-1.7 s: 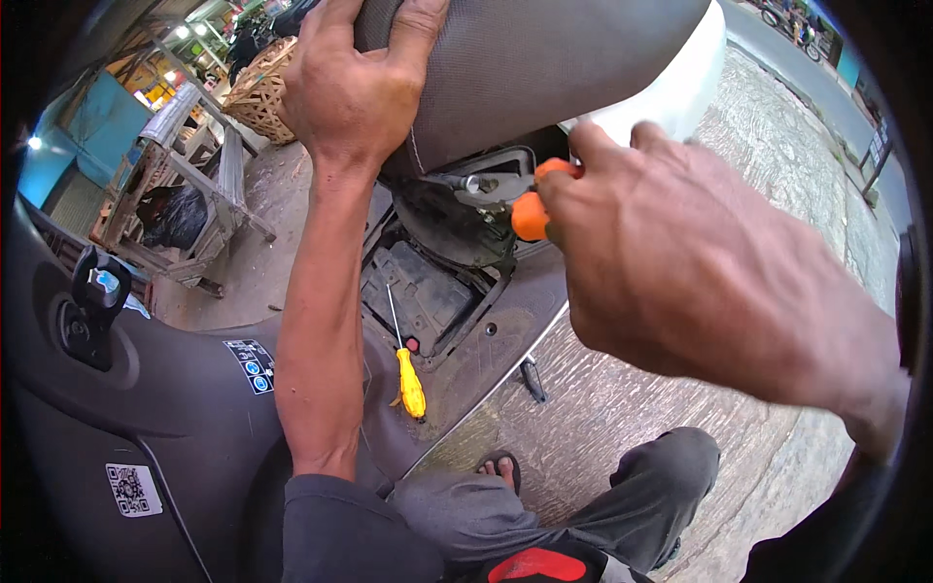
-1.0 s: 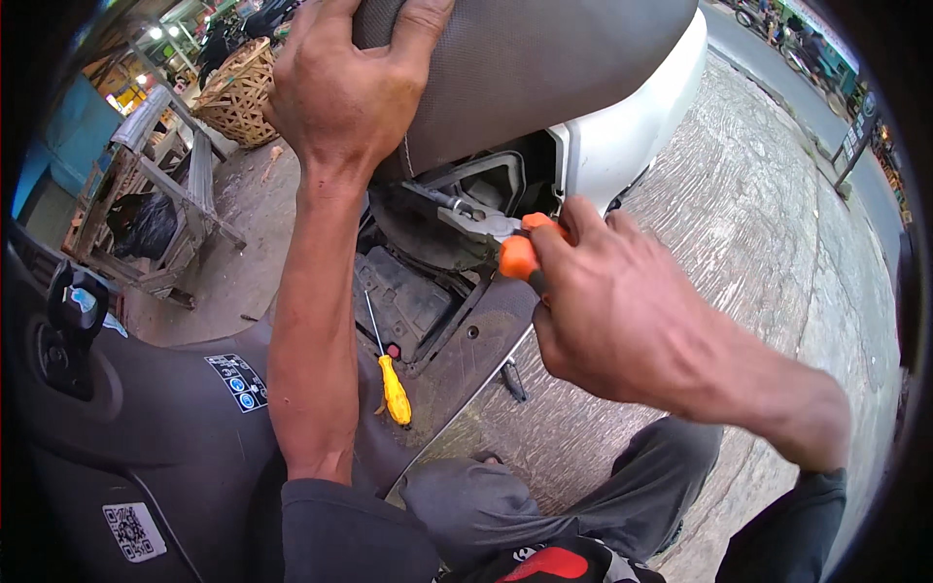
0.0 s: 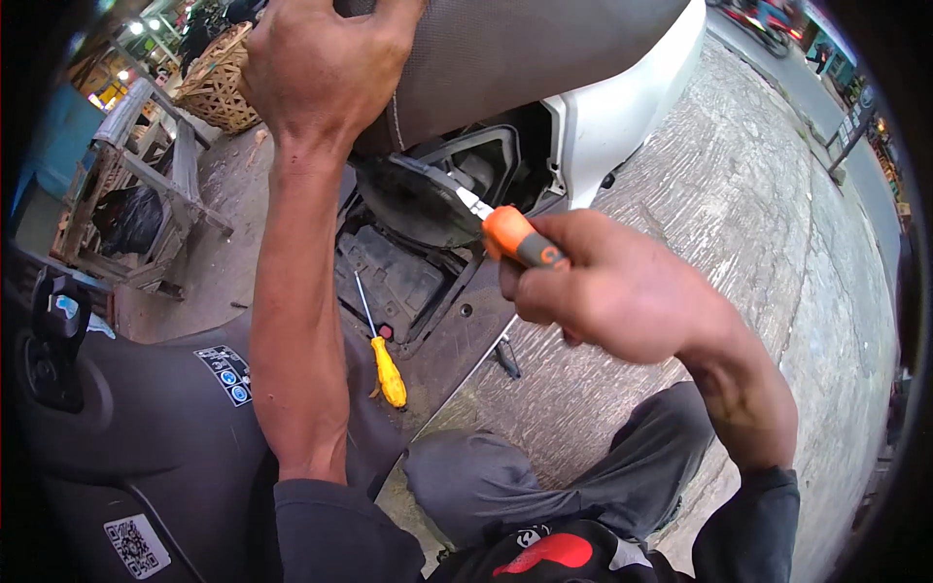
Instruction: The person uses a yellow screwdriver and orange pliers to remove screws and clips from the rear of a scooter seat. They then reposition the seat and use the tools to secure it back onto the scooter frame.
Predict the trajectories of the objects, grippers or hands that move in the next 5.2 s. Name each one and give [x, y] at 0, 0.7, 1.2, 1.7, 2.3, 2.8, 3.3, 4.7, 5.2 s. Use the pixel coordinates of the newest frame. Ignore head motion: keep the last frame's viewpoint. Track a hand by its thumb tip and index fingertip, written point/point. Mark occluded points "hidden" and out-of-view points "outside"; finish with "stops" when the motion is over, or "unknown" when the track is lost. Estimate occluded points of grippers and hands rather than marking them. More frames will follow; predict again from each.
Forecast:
orange-handled pliers: [507, 235] [471, 223] [537, 351] [503, 323] [420, 432] stops
yellow screwdriver: [382, 351] [382, 351] [382, 351] [385, 326] [573, 287] [542, 166] [512, 159] [544, 128] [505, 321]
left hand: outside outside [307, 110]/[290, 88] [409, 340]/[391, 319] [444, 228]/[431, 229] [451, 158]/[330, 132] [439, 165]/[331, 133] [359, 229]/[370, 220] [453, 270]/[495, 259]
right hand: [526, 295]/[531, 286] [484, 279]/[498, 286] [545, 363]/[535, 332] [523, 334]/[520, 303] [599, 316]/[601, 245] [607, 173]/[608, 157] [567, 181]/[590, 184] [590, 142]/[624, 148] [523, 342]/[518, 304]

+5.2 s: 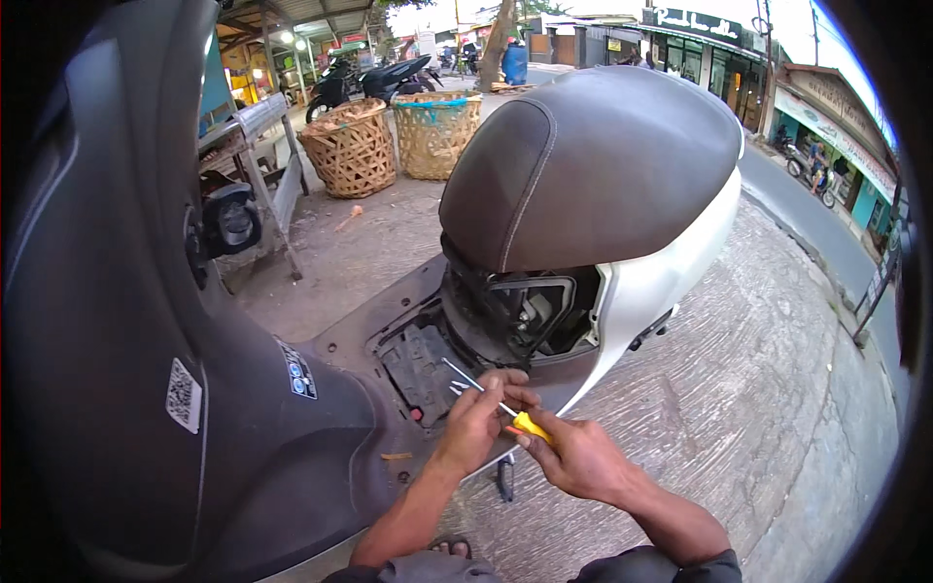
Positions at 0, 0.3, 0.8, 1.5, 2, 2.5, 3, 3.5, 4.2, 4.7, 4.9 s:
orange-handled pliers: [464, 389] [464, 389] [464, 389] [464, 389] [497, 429] [813, 484] hidden hidden [537, 122] [454, 130] [405, 150]
yellow screwdriver: [520, 420] [570, 379] [571, 355] [567, 412] [500, 443] [796, 488] hidden hidden [542, 119] [455, 120] [407, 136]
left hand: [490, 377]/[522, 381] [522, 329]/[555, 339] [523, 310]/[554, 318] [518, 342]/[544, 353] [487, 450]/[484, 464] [781, 457]/[768, 456] [685, 125]/[670, 111] [701, 144]/[676, 132] [655, 137]/[673, 138] [511, 105]/[520, 115] [458, 81]/[462, 88]
right hand: [528, 446]/[531, 418] [578, 404]/[586, 370] [586, 392]/[598, 345] [764, 423]/[724, 387] [499, 444]/[502, 423] [795, 510]/[775, 514] [830, 239]/[831, 245] [719, 137]/[720, 139] [547, 129]/[540, 131] [463, 120]/[463, 130] [409, 143]/[403, 159]

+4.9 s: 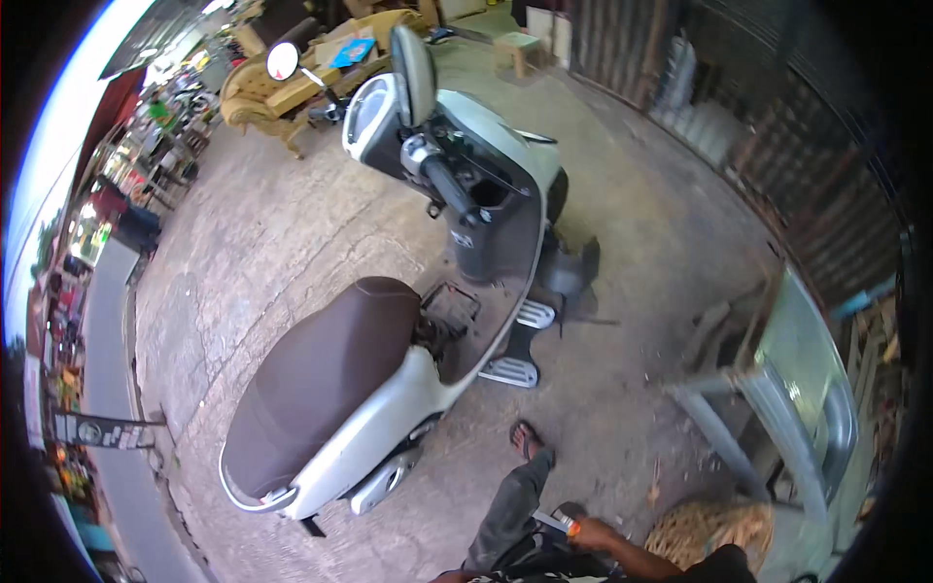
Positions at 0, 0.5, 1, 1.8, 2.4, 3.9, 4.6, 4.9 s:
orange-handled pliers: [570, 526] [569, 423] [562, 342] stops
yellow screwdriver: [564, 531] [573, 422] [573, 340] stops
small metal cotter pin: hidden hidden hidden [494, 277] [412, 291] [409, 290] [412, 291] hidden
left hand: [492, 580]/outside [548, 318]/[546, 315] [541, 335]/[538, 330] [436, 322]/[428, 316] [422, 318]/[408, 307] stops
right hand: [568, 536]/[575, 523] [573, 347]/[576, 338] [506, 280]/[513, 275] [494, 273]/[495, 271] [418, 291]/[413, 289] [413, 290]/[409, 289] [413, 291]/[409, 297] [409, 295]/[403, 301]

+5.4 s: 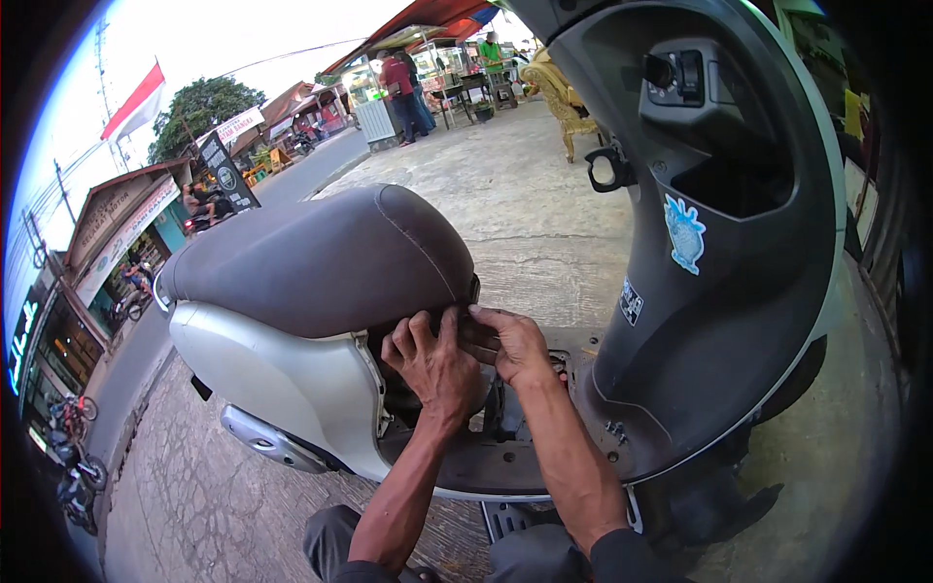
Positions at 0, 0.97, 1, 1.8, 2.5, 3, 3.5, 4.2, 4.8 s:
small metal cotter pin: hidden [463, 297] [462, 297] hidden hidden hidden hidden hidden [622, 430]
left hand: [451, 340]/[455, 310] [426, 341]/[435, 310] [426, 340]/[436, 310] [428, 335]/[432, 308] [437, 329]/[436, 300] [441, 333]/[439, 303] [446, 340]/[443, 306] [602, 442]/[614, 434] [618, 426]/[621, 418]
right hand: [475, 310]/[470, 310] [469, 302]/[467, 297] [468, 302]/[466, 297] [449, 300]/[453, 294] [582, 457]/[585, 452] [631, 442]/[630, 438] [625, 441]/[625, 442] [584, 559]/[587, 556] [580, 581]/[586, 575]

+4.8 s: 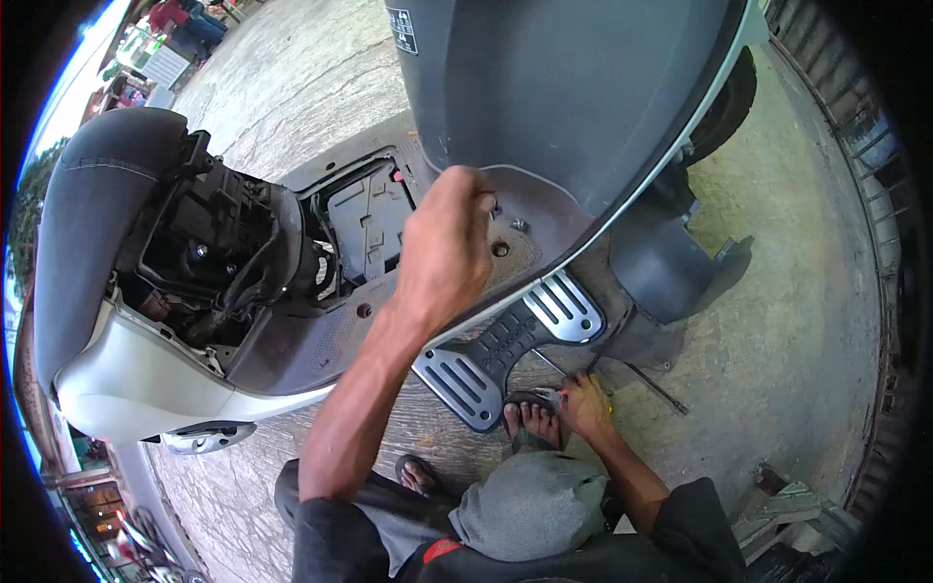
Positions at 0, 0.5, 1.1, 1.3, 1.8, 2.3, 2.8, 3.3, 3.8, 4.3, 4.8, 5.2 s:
orange-handled pliers: [566, 399] [576, 407] [509, 363] [508, 361] [511, 353] [516, 357] [500, 367] [498, 361] [505, 357] [507, 355] [503, 349] [498, 259]
small metal cotter pin: [491, 208] [435, 317] [454, 308] [465, 302] [475, 308] [475, 300] [461, 308] [456, 307] [462, 306] [461, 306] [446, 318] [422, 312]
left hand: [483, 206]/[481, 192] [420, 315]/[426, 308] [434, 313]/[450, 305] [444, 314]/[458, 308] [454, 318]/[466, 315] [456, 312]/[461, 301] [448, 321]/[446, 307] [432, 315]/[442, 313] [437, 317]/[447, 315] [437, 318]/[447, 316] [428, 322]/[436, 317] [410, 316]/[417, 316]
right hand: [562, 398]/[566, 388] [586, 425]/[583, 398] [498, 372]/[514, 330] [495, 370]/[510, 326] [513, 353]/[521, 334] [503, 370]/[509, 336] [483, 379]/[500, 365] [484, 377]/[492, 342] [488, 372]/[500, 334] [490, 368]/[503, 344] [495, 361]/[505, 331] [493, 283]/[512, 254]

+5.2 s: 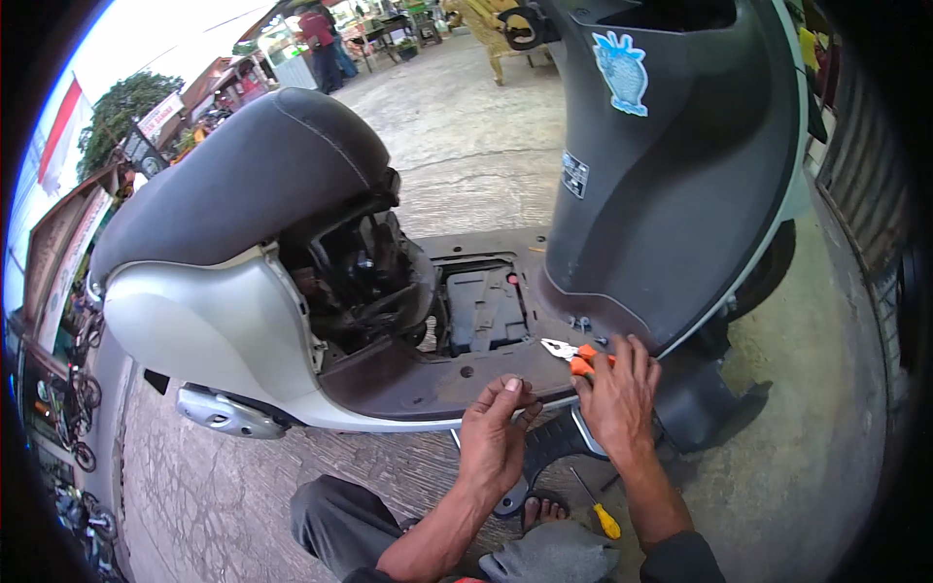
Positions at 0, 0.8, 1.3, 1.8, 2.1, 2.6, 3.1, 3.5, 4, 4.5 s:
orange-handled pliers: [583, 360] [563, 317] [563, 317] [563, 317] [563, 317] [563, 317] [563, 317] [563, 317] [563, 317] hidden
small metal cotter pin: [522, 382] [429, 236] [390, 201] [392, 196] [393, 198] [392, 194] [405, 195] [408, 194] [402, 198] [401, 197]
left hand: [513, 381]/[515, 384] [384, 250]/[373, 219] [359, 253]/[354, 214] [362, 249]/[364, 211] [363, 248]/[365, 212] [367, 245]/[367, 211] [375, 246]/[374, 208] stops
right hand: [573, 377]/[593, 359] [436, 241]/[436, 242] [399, 208]/[396, 196] [405, 199]/[402, 193] [409, 205]/[399, 196] [405, 193]/[399, 188] [405, 196]/[407, 191] stops

